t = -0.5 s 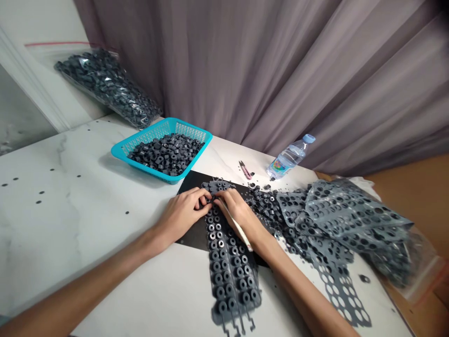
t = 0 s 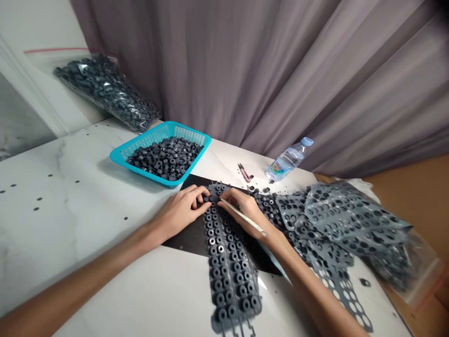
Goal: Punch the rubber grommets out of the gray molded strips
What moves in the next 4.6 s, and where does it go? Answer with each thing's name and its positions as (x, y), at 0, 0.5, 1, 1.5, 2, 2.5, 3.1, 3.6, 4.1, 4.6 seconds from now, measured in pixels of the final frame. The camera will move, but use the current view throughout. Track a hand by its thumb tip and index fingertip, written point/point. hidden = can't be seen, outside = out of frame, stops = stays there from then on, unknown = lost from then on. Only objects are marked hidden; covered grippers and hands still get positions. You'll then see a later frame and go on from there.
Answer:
white pen-shaped punch tool: (243, 216) (237, 218) (237, 219) (251, 210) (236, 214) (232, 215) (254, 207) (233, 218) (232, 219) (257, 211)
right hand: (222, 203)/(223, 200) (214, 208)/(215, 204) (214, 205)/(214, 202) (241, 194)/(239, 193) (212, 205)/(212, 202) (209, 206)/(210, 203) (231, 191)/(229, 189) (210, 205)/(209, 205) (209, 206)/(208, 201) (242, 192)/(240, 188)

